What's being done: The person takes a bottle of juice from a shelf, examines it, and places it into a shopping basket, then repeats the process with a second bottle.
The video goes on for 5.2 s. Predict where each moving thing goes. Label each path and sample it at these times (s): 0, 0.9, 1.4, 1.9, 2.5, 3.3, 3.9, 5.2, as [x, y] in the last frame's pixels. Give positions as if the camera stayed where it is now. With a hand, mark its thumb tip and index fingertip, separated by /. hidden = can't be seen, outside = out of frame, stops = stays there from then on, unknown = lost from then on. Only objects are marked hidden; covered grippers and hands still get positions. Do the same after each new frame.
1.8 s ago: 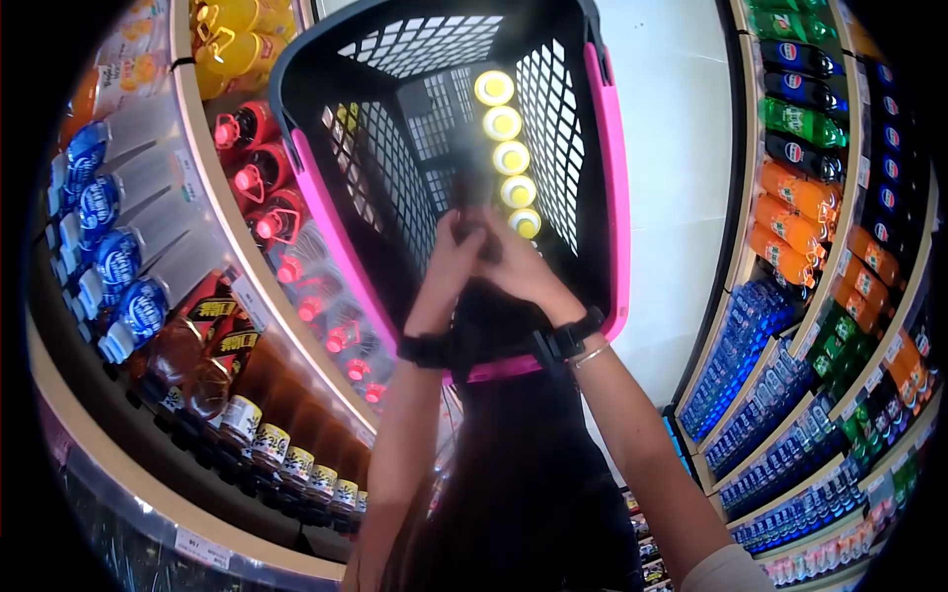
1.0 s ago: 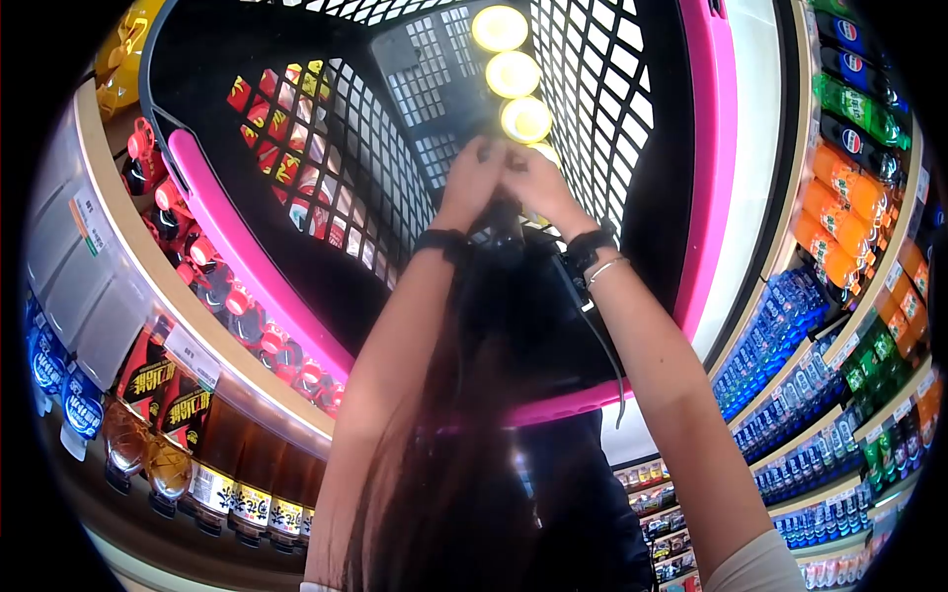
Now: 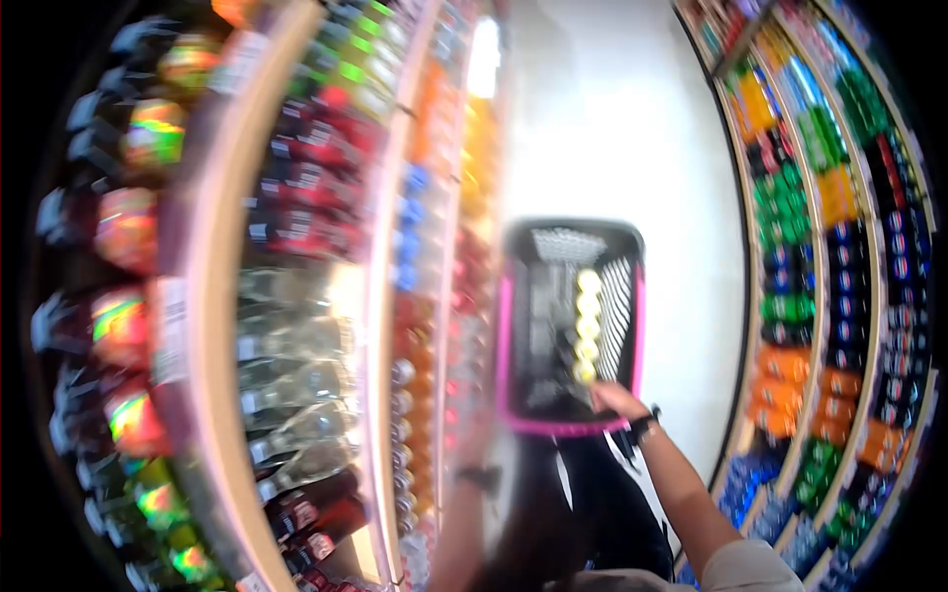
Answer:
dark red juice bottle with black cap: [329, 533] [338, 536] [342, 537] [376, 570] outside outside outside outside
left hand: [483, 406]/[480, 403] outside [348, 586]/[317, 571] outside outside outside outside outside
right hand: [590, 383]/[594, 401] outside [342, 567]/[313, 556] outside outside outside outside outside

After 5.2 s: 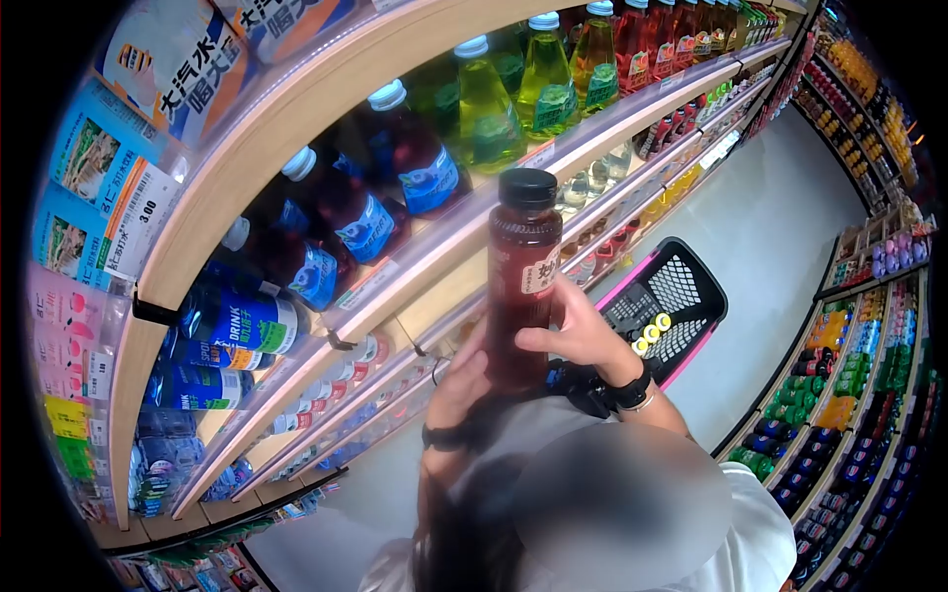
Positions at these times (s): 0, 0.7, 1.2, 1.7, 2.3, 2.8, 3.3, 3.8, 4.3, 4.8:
dark red juice bottle with black cap: [521, 281] [527, 291] [522, 301] [531, 297] [561, 343] [728, 359] [746, 369] [702, 304] [659, 304] [646, 320]
left hand: [489, 360]/[506, 309] [501, 361]/[501, 312] [504, 360]/[495, 321] [534, 361]/[513, 315] [554, 381]/[551, 352] [724, 401]/[710, 363] [717, 387]/[726, 353] [702, 312]/[693, 311] [662, 307]/[658, 308] [653, 317]/[644, 316]
right hand: [519, 341]/[506, 266] [523, 336]/[531, 265] [510, 337]/[510, 284] [527, 338]/[541, 295] [573, 378]/[572, 334] [729, 395]/[731, 362] [779, 333]/[746, 345] [709, 306]/[705, 298] [659, 312]/[657, 311] [642, 320]/[640, 320]

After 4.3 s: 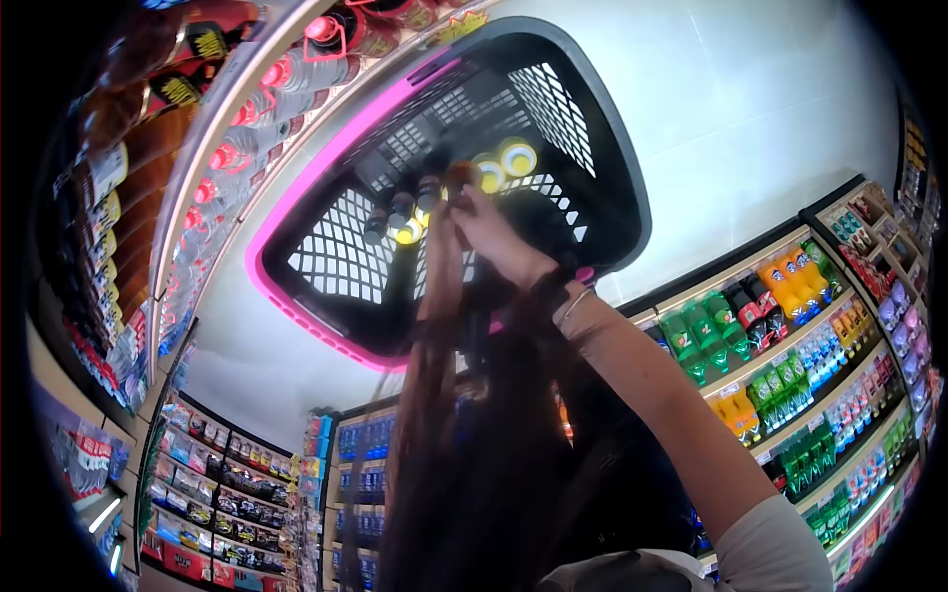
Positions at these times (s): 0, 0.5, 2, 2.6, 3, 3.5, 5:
black and pink shopping basket: [452, 192] [452, 192] [396, 271] [416, 253] stops
left hand: [448, 213]/[453, 197] [466, 183]/[454, 168] [293, 437]/[310, 437] [193, 492]/[194, 488] unknown
right hand: [449, 210]/[463, 188] [450, 175]/[451, 168] [519, 173]/[528, 188] [133, 455]/[116, 442] unknown

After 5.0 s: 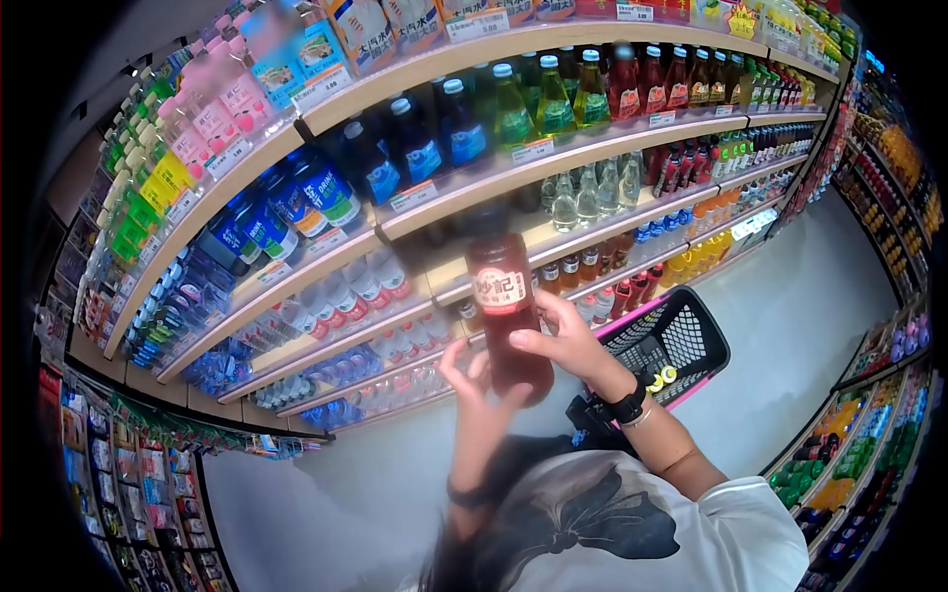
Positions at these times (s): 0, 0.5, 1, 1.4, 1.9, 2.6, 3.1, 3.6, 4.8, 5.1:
dark red juice bottle with black cap: [507, 308] [533, 307] [558, 318] [565, 326] [558, 327] [566, 357] [562, 355] [565, 377] [556, 351] [546, 346]
left hand: [523, 378]/[463, 340] [559, 388]/[499, 338] [588, 396]/[511, 335] [595, 402]/[525, 342] [587, 392]/[543, 336] [572, 391]/[590, 372] [556, 382]/[573, 354] [557, 392]/[573, 368] [570, 354]/[559, 341] [579, 355]/[542, 323]
right hand: [516, 338]/[499, 299] [565, 311]/[522, 296] [596, 317]/[533, 313] [603, 328]/[543, 323] [580, 330]/[547, 312] [593, 349]/[556, 319] [586, 349]/[562, 317] [580, 348]/[545, 331] [583, 370]/[582, 323] [563, 366]/[563, 319]

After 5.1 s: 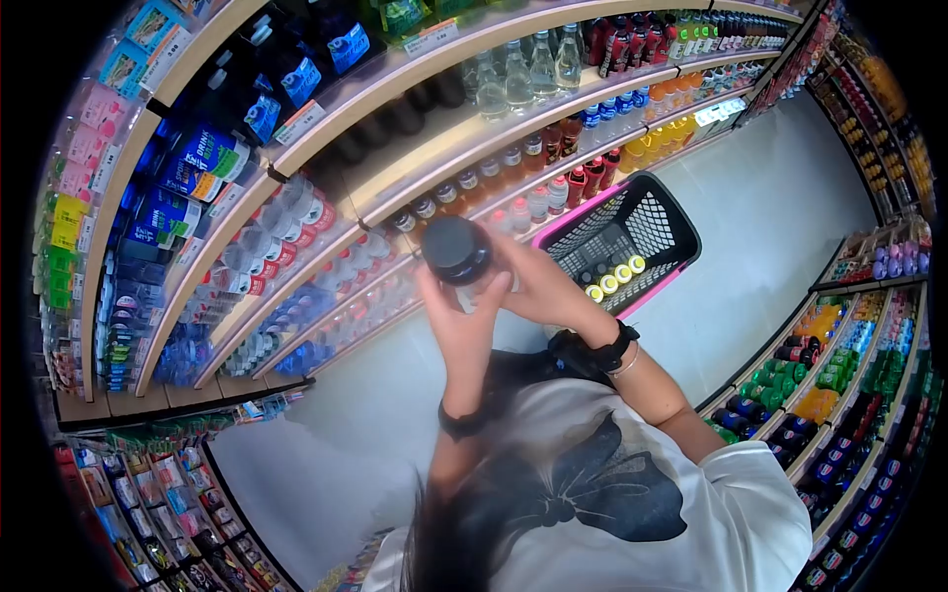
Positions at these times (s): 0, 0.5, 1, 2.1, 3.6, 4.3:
dark red juice bottle with black cap: [464, 266] [527, 255] [484, 264] [623, 227] stops
left hand: [500, 277]/[449, 243] [460, 266]/[434, 234] [426, 279]/[374, 270] [606, 255]/[609, 227] [627, 246]/[619, 246] [609, 258]/[607, 257]
right hand: [484, 292]/[476, 233] [516, 285]/[508, 168] [588, 251]/[589, 194] [618, 254]/[621, 228] [629, 251]/[622, 241] [647, 258]/[645, 255]

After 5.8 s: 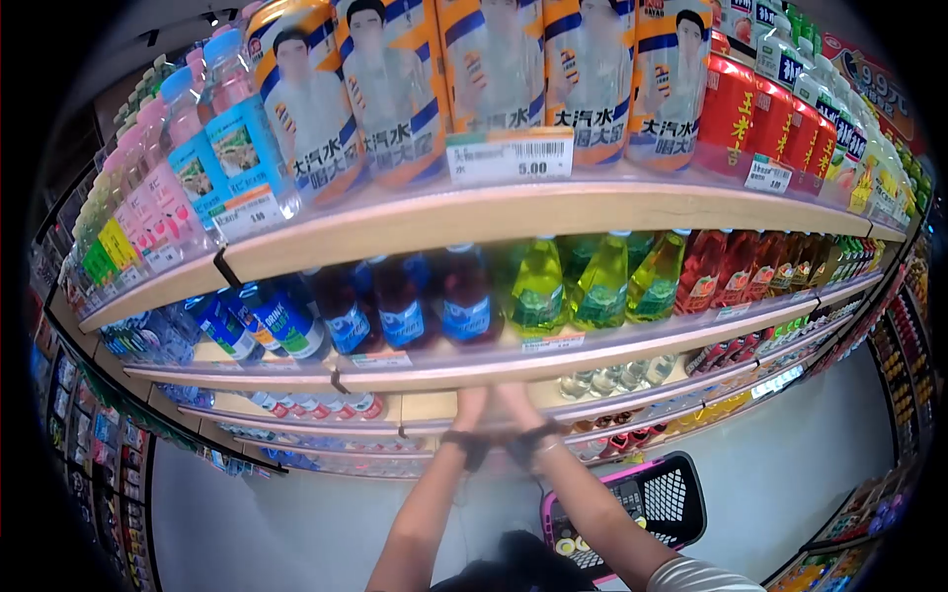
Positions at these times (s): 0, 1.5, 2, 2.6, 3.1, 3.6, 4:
dark red juice bottle with black cap: hidden [547, 450] [510, 459] [562, 449] [610, 494] [611, 535] [562, 504]
left hand: [483, 375]/[480, 368] [503, 490]/[541, 450] [474, 503]/[506, 468] [506, 534]/[528, 474] [544, 568]/[580, 504] [529, 580]/[581, 526] [499, 551]/[543, 502]
right hand: [499, 373]/[507, 362] [543, 430]/[572, 416] [537, 450]/[530, 419] [533, 486]/[564, 429] [600, 545]/[612, 485] outside/[622, 509] [523, 556]/[575, 486]

